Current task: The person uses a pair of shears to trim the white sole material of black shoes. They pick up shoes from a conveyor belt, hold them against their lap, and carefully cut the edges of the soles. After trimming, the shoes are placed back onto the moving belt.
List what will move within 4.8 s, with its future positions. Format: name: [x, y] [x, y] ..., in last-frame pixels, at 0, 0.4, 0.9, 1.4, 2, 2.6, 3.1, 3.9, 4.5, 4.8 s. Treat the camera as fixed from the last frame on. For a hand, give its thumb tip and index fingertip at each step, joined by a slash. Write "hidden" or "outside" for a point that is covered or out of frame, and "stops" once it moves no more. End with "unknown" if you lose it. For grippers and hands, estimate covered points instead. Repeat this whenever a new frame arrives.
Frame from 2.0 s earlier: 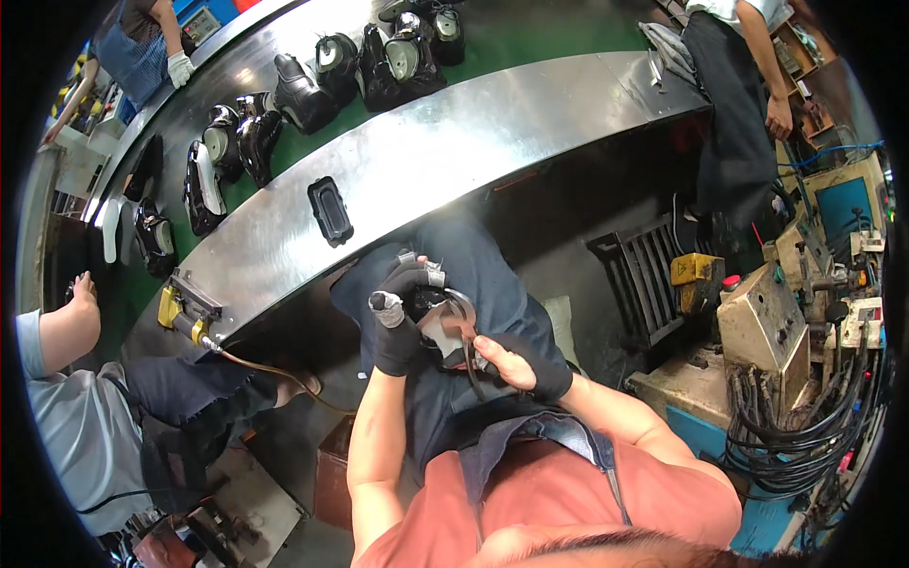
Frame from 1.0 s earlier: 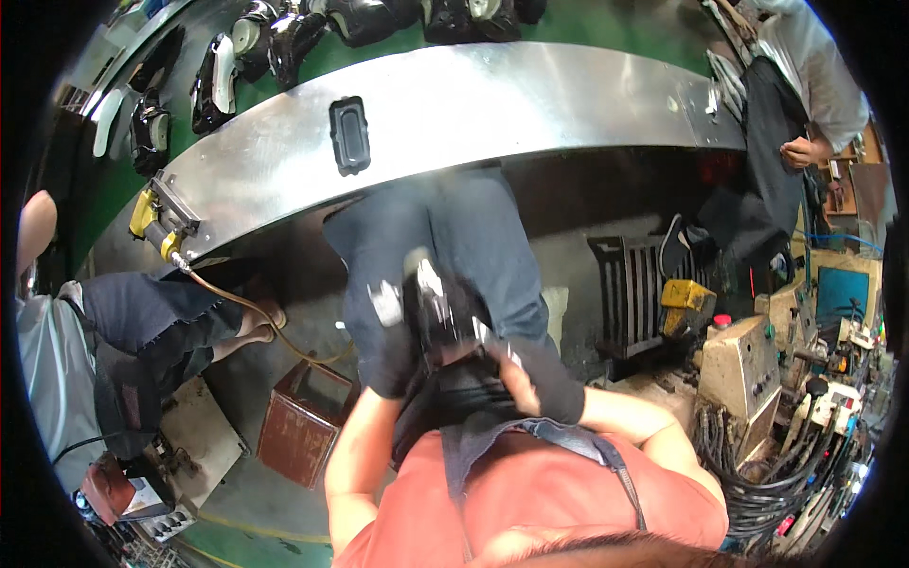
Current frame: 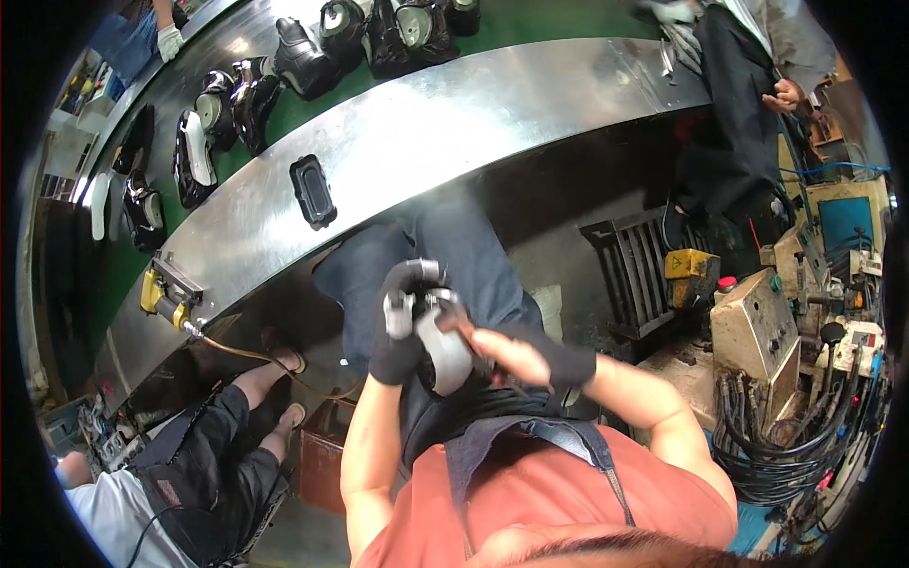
metal shears (pincer tool): [466, 332] [469, 320] [474, 305] [483, 303] [468, 309] [494, 294] [492, 342] [474, 343] [468, 357] [476, 343]
glossy black shoe with white sole: [442, 341] [461, 407] [445, 312] [441, 315] [456, 309] [448, 310] [447, 312] [439, 314] [449, 308] [451, 306]
left hand: [402, 286]/[434, 276] [393, 389]/[434, 350] [434, 309]/[414, 287] [418, 313]/[411, 291] [453, 350]/[412, 303] [448, 294]/[404, 272] [418, 349]/[452, 341] [427, 368]/[415, 351] [461, 383]/[418, 346] [461, 367]/[430, 336]
right hand: [475, 338]/[474, 363] [516, 440]/[501, 419] [467, 289]/[464, 323] [481, 298]/[486, 326] [487, 326]/[511, 318] [509, 306]/[544, 286] [508, 353]/[522, 357] [491, 351]/[515, 352] [484, 361]/[507, 356] [487, 354]/[508, 338]

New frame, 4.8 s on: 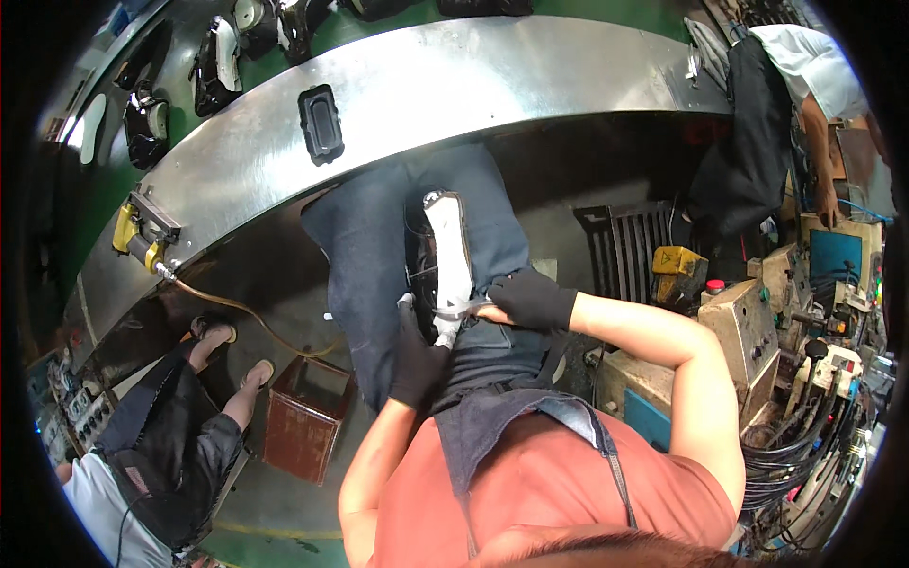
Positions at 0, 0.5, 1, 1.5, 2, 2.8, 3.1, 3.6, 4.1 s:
metal shears (pincer tool): [469, 307] [479, 328] [452, 396] [507, 322] [465, 290] [466, 269] [468, 295] [496, 265] [481, 220]
glossy black shoe with white sole: [445, 266] [442, 258] [447, 261] [401, 283] [431, 245] [434, 247] [438, 245] [376, 266] outside
left hand: [450, 331]/[419, 296] [446, 302]/[441, 288] [468, 331]/[441, 298] [400, 276]/[364, 238] [417, 279]/[411, 254] [410, 246]/[426, 241] [444, 257]/[420, 229] [384, 277]/[376, 251] outside
right hand: [480, 319]/[502, 305] [500, 340]/[521, 323] [478, 380]/[492, 353] [531, 339]/[537, 339] [487, 297]/[510, 300] [484, 283]/[498, 284] [505, 313]/[525, 293] [510, 279]/[503, 306] [489, 224]/[483, 265]

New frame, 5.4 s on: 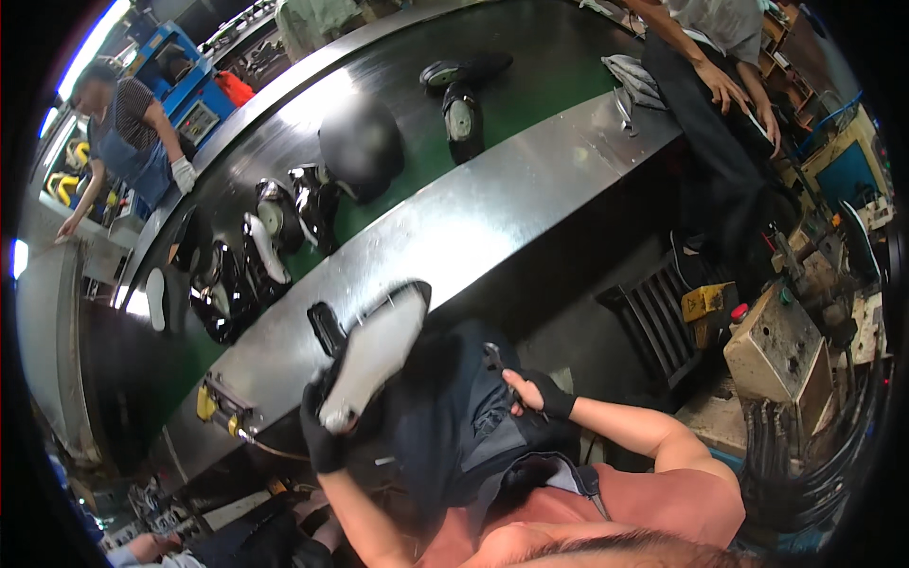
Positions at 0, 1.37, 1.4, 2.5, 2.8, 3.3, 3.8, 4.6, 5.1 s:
metal shears (pincer tool): [501, 366] [448, 425] [448, 425] [462, 405] [480, 394] [472, 412] [455, 444] [492, 439] [477, 506]
glossy black shoe with white sole: [374, 358] [399, 443] [401, 444] [436, 418] [443, 417] [433, 412] [440, 411] [449, 405] [448, 413]
left hand: [336, 399]/[320, 372] [417, 405]/[417, 392] [417, 407]/[417, 393] [433, 411]/[415, 398] [452, 436]/[428, 420] [444, 431]/[432, 409] [457, 397]/[418, 381] [456, 433]/[452, 426] [487, 453]/[445, 431]
right hand: [506, 373]/[509, 400] [455, 438]/[452, 443] [456, 438]/[453, 445] [460, 397]/[464, 420] [481, 392]/[484, 412] [488, 423]/[508, 410] [479, 446]/[495, 425] [513, 445]/[530, 437] [494, 496]/[501, 472]

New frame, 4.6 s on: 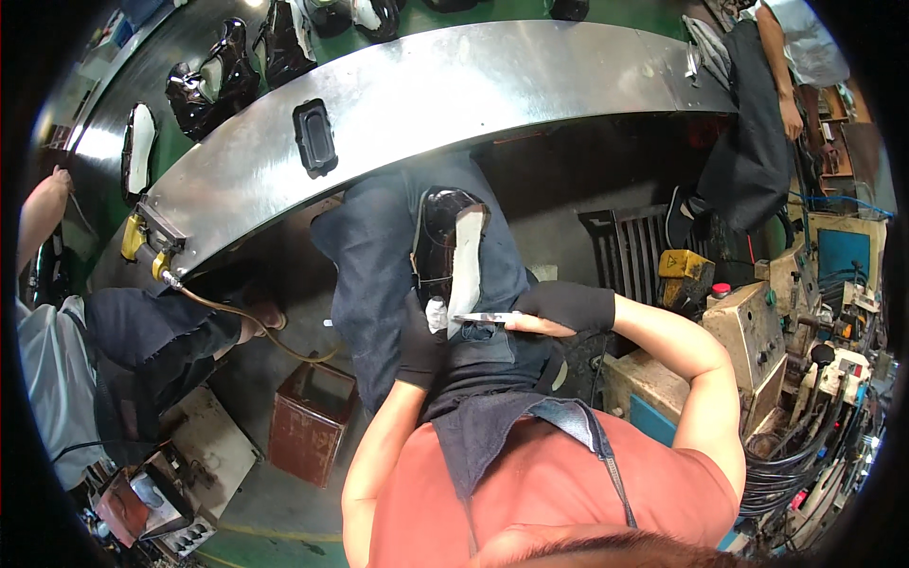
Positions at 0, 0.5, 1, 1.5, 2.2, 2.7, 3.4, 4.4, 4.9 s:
metal shears (pincer tool): [486, 317] [452, 398] [513, 325] [450, 297] [450, 311] [474, 285] [450, 269] [479, 265] [508, 283]
glossy black shoe with white sole: [452, 258] [450, 265] [379, 314] [432, 248] [442, 253] [427, 234] [429, 250] [429, 256] [379, 277]
left hand: [438, 299]/[430, 291] [467, 333]/[422, 295] [361, 312]/[324, 268] [449, 309]/[406, 270] [446, 321]/[407, 284] [420, 273]/[395, 247] [392, 240]/[433, 236] [423, 253]/[419, 243] [357, 263]/[364, 244]
right hand: [513, 329]/[527, 325] [478, 389]/[489, 360] [531, 338]/[539, 338] [471, 303]/[496, 293] [479, 314]/[503, 308] [485, 293]/[514, 298] [474, 285]/[497, 283] [505, 292]/[517, 292] [510, 288]/[499, 308]

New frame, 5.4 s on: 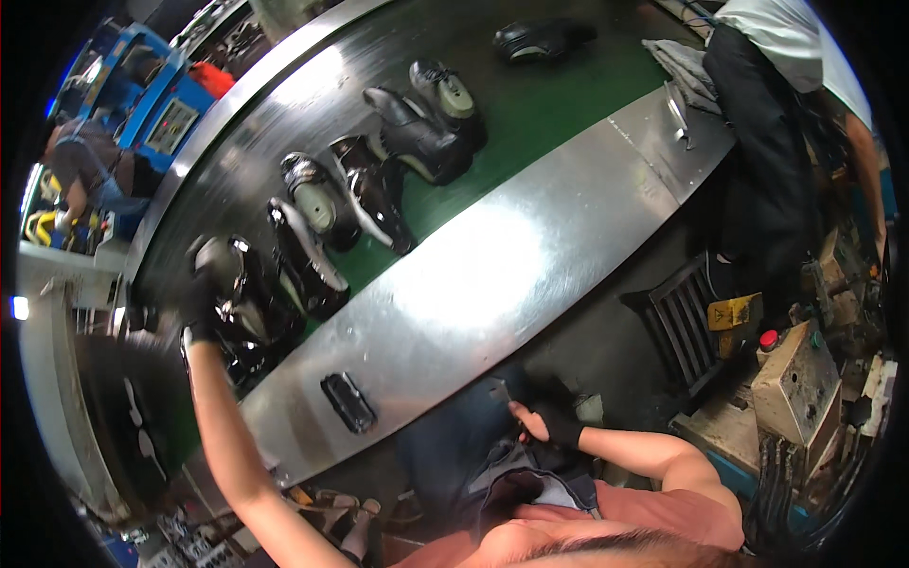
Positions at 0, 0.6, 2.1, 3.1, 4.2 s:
metal shears (pincer tool): [507, 400] [510, 397] [497, 411] [520, 405] [497, 503]
glossy black shoe with white sole: [224, 284] [237, 357] stops
glossy black shoe with white sole: [374, 192] [374, 192] [374, 192] [330, 220] [456, 502]
matte black leather shoe: [419, 138] [401, 128] [446, 143] stops
matte black leather shoe: [447, 102] [448, 105] [510, 134] stops
left hand: [221, 264]/[220, 242] [452, 112]/[427, 106] [420, 201]/[356, 198] [335, 268]/[343, 255] [441, 484]/[442, 467]
right hand: [514, 401]/[524, 432] [514, 403]/[514, 426] [502, 414]/[509, 440] [525, 408]/[523, 432] [511, 514]/[503, 516]

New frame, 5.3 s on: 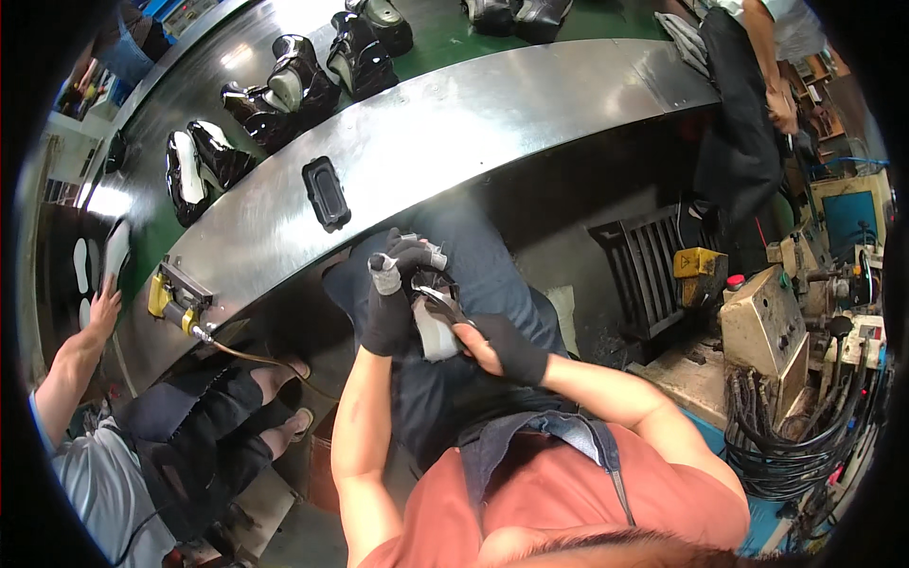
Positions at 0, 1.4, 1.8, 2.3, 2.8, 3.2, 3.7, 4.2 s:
metal shears (pincer tool): [447, 312] [463, 351] [473, 324] [485, 289] [470, 297] [449, 304] [494, 337] [499, 338]
glossy black shoe with white sole: [432, 305] [441, 332] [463, 363] [454, 308] [456, 304] [449, 309] [455, 306] [458, 307]
left hand: [388, 264]/[440, 269] [417, 311]/[436, 308] [398, 320]/[442, 315] [453, 318]/[420, 291] [441, 295]/[442, 281] [443, 294]/[410, 268] [445, 337]/[460, 328] [462, 364]/[464, 341]
right hand: [456, 333]/[464, 345] [467, 381]/[461, 367] [499, 403]/[491, 389] [484, 278]/[489, 307] [486, 303]/[512, 303] [479, 324]/[509, 300] [512, 339]/[524, 349] [516, 352]/[530, 348]

